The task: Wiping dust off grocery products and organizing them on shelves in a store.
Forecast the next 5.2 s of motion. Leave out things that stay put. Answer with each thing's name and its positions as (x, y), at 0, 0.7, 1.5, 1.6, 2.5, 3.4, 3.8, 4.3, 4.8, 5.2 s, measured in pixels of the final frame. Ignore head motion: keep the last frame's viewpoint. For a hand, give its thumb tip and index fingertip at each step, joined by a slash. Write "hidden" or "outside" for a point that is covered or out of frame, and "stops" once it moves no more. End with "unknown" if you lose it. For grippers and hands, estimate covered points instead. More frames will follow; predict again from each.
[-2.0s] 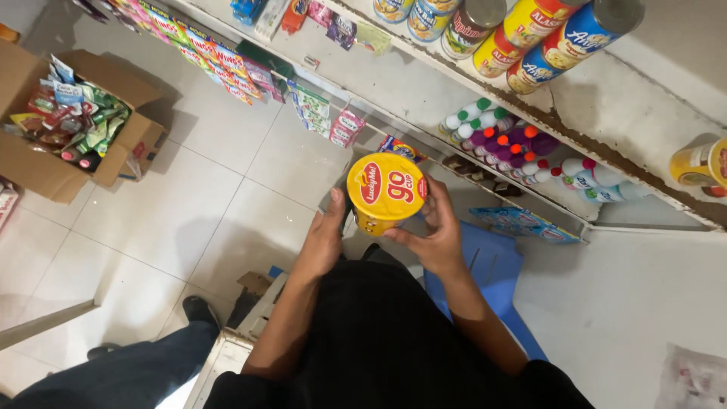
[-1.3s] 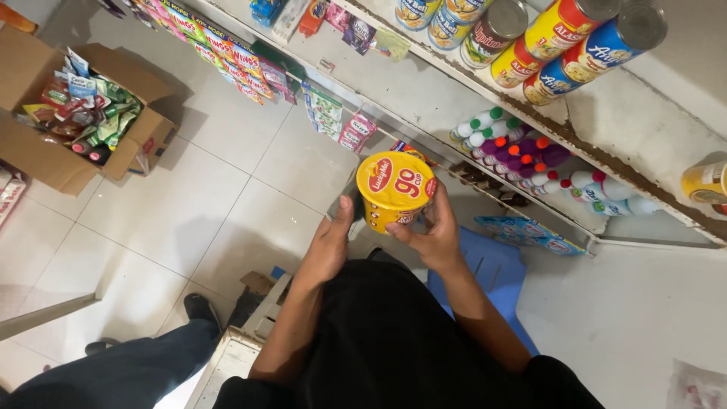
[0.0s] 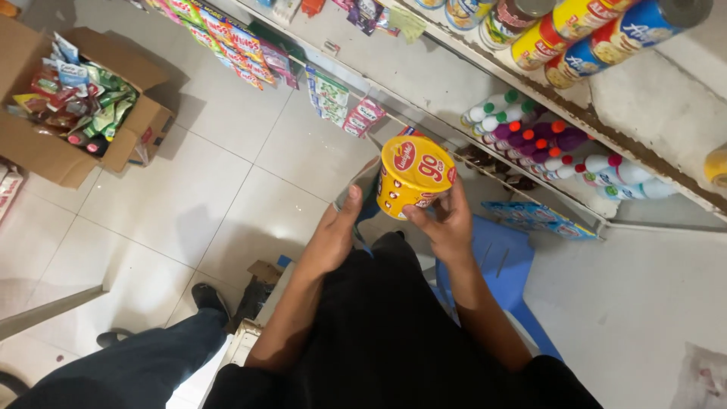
left hand: (366, 176)/(383, 168) (363, 174)/(384, 173) (358, 180)/(378, 174) (356, 178)/(380, 170) (352, 181)/(378, 174) (358, 181)/(371, 172) (367, 172)/(382, 161) (361, 171)/(375, 165) (352, 174)/(369, 166) (354, 168)/(364, 168)
right hand: (398, 212)/(429, 171) (403, 210)/(432, 169) (408, 210)/(437, 168) (406, 210)/(435, 167) (406, 210)/(434, 164) (403, 212)/(436, 165) (390, 219)/(426, 166) (388, 222)/(437, 158) stops

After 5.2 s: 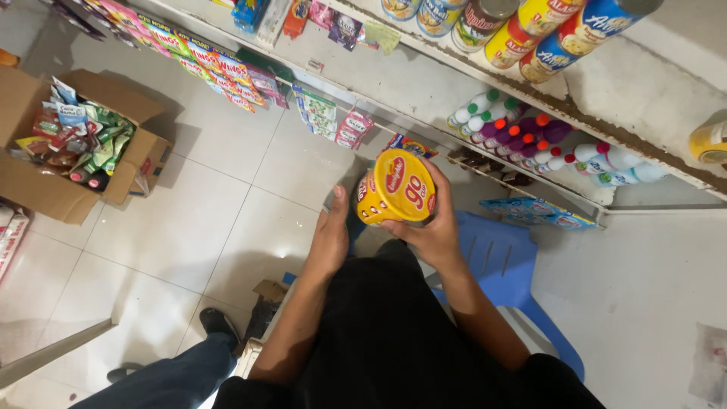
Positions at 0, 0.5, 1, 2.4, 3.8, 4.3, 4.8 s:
yellow Lucky Me go cup noodles (spicy label): (396, 189) (397, 173) (414, 169) (408, 175) (411, 167) (405, 177) (401, 175)
teal and grey wiping cloth: (353, 207) (361, 193) (375, 203) (361, 200) (358, 199) (358, 211) (355, 201)
left hand: (339, 182)/(350, 181) (357, 185)/(369, 179) (369, 189)/(376, 182) (354, 189)/(371, 183) (340, 180)/(360, 180) (341, 190)/(369, 178) (330, 175)/(360, 167)
right hand: (379, 227)/(423, 160) (390, 202)/(434, 162) (404, 196)/(447, 161) (401, 208)/(443, 162) (400, 198)/(445, 157) (397, 216)/(439, 153) (387, 209)/(432, 150)

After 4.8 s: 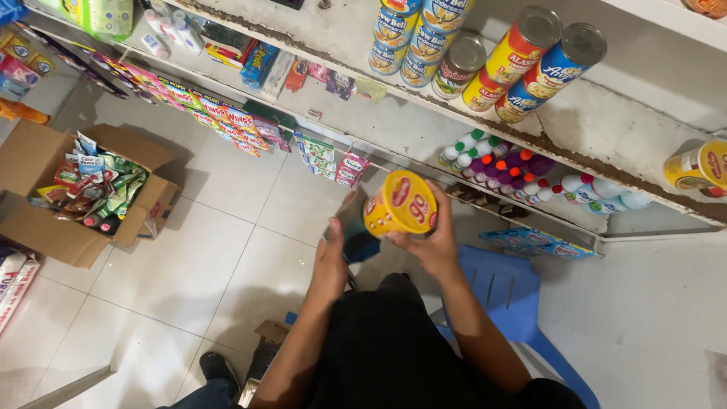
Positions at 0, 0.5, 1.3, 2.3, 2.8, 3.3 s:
yellow Lucky Me go cup noodles (spicy label): (401, 206) (390, 219) (389, 222) (487, 236) (591, 235) (612, 225)
teal and grey wiping cloth: (357, 229) (357, 232) (354, 224) (469, 239) (571, 234) (584, 223)
left hand: (332, 206)/(361, 198) (347, 216)/(365, 194) (348, 222)/(361, 196) (491, 208)/(485, 203) (597, 218)/(573, 212) (597, 207)/(578, 221)
right hand: (388, 238)/(429, 182) (373, 256)/(402, 197) (375, 255)/(396, 213) (483, 265)/(520, 224) (555, 262)/(614, 235) (575, 243)/(641, 232)

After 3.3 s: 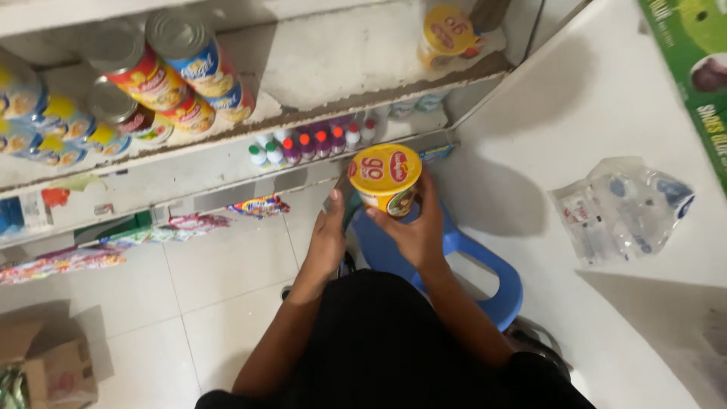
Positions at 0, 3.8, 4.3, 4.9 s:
yellow Lucky Me go cup noodles (spicy label): (385, 178) (404, 65) (404, 65) hidden
teal and grey wiping cloth: (349, 202) hidden (457, 213) outside
right hand: (363, 217)/(414, 167) (375, 148)/(406, 137) (466, 236)/(501, 242) outside

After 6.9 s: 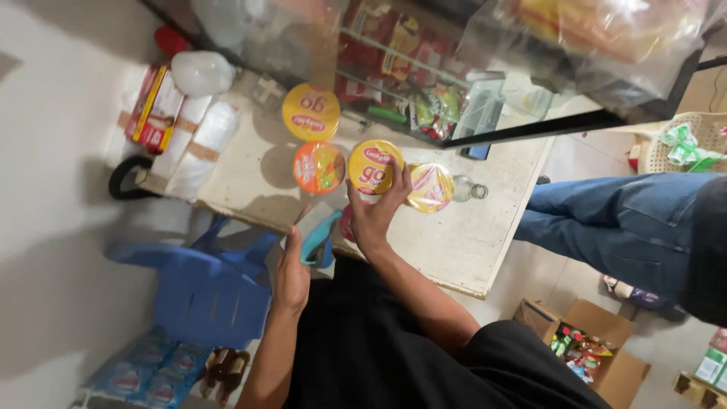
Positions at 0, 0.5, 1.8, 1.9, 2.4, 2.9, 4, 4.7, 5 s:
yellow Lucky Me go cup noodles: (376, 169) (561, 305) outside outside (426, 381) (452, 394) (467, 396) outside (437, 396)
teal and grey wiping cloth: (317, 235) outside outside outside outside (576, 361) (563, 331) (581, 367) (582, 367)
left hand: (300, 227)/(312, 213) outside outside outside outside (579, 348)/(602, 384) (570, 327)/(604, 355) (579, 356)/(611, 390) (575, 356)/(601, 394)
right hand: (348, 186)/(396, 165) (674, 402)/outside outside outside outside (465, 367)/outside (492, 338)/outside (488, 365)/outside (450, 367)/outside

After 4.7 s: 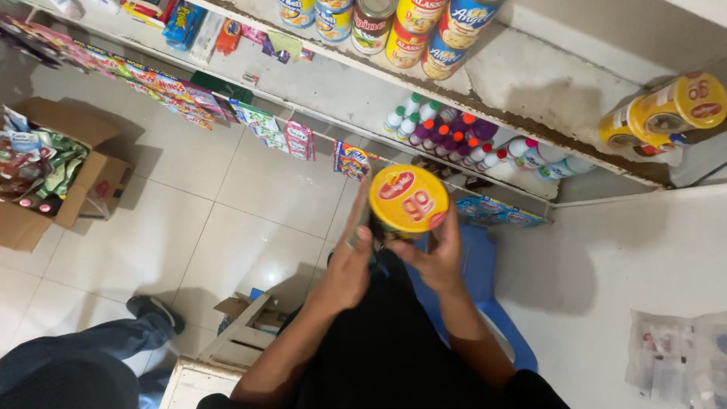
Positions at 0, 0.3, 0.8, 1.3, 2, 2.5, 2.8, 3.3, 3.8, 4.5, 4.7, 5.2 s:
yellow Lucky Me go cup noodles: (408, 201) (407, 225) (402, 220) (415, 204) (411, 206) (406, 217) (422, 214) (415, 220) (406, 229) (405, 224) (405, 218) (404, 217)
teal and grey wiping cloth: (366, 210) (365, 207) (360, 209) (368, 210) (367, 219) (361, 218) (381, 217) (384, 243) (380, 256) (378, 249) (377, 233) (377, 238)
left hand: (362, 223)/(371, 180) (362, 224)/(376, 184) (355, 219)/(372, 182) (366, 226)/(376, 183) (364, 228)/(369, 187) (362, 226)/(368, 185) (384, 251)/(384, 197) (407, 262)/(384, 197) (401, 280)/(392, 223) (402, 264)/(391, 221) (405, 256)/(389, 215) (407, 257)/(390, 214)
right hand: (386, 249)/(427, 192) (398, 268)/(416, 217) (395, 263)/(420, 201) (396, 247)/(429, 199) (394, 242)/(427, 202) (388, 251)/(429, 198) (404, 242)/(442, 201) (422, 253)/(436, 211) (420, 263)/(435, 209) (402, 270)/(427, 208) (392, 265)/(419, 214) (403, 255)/(435, 205)

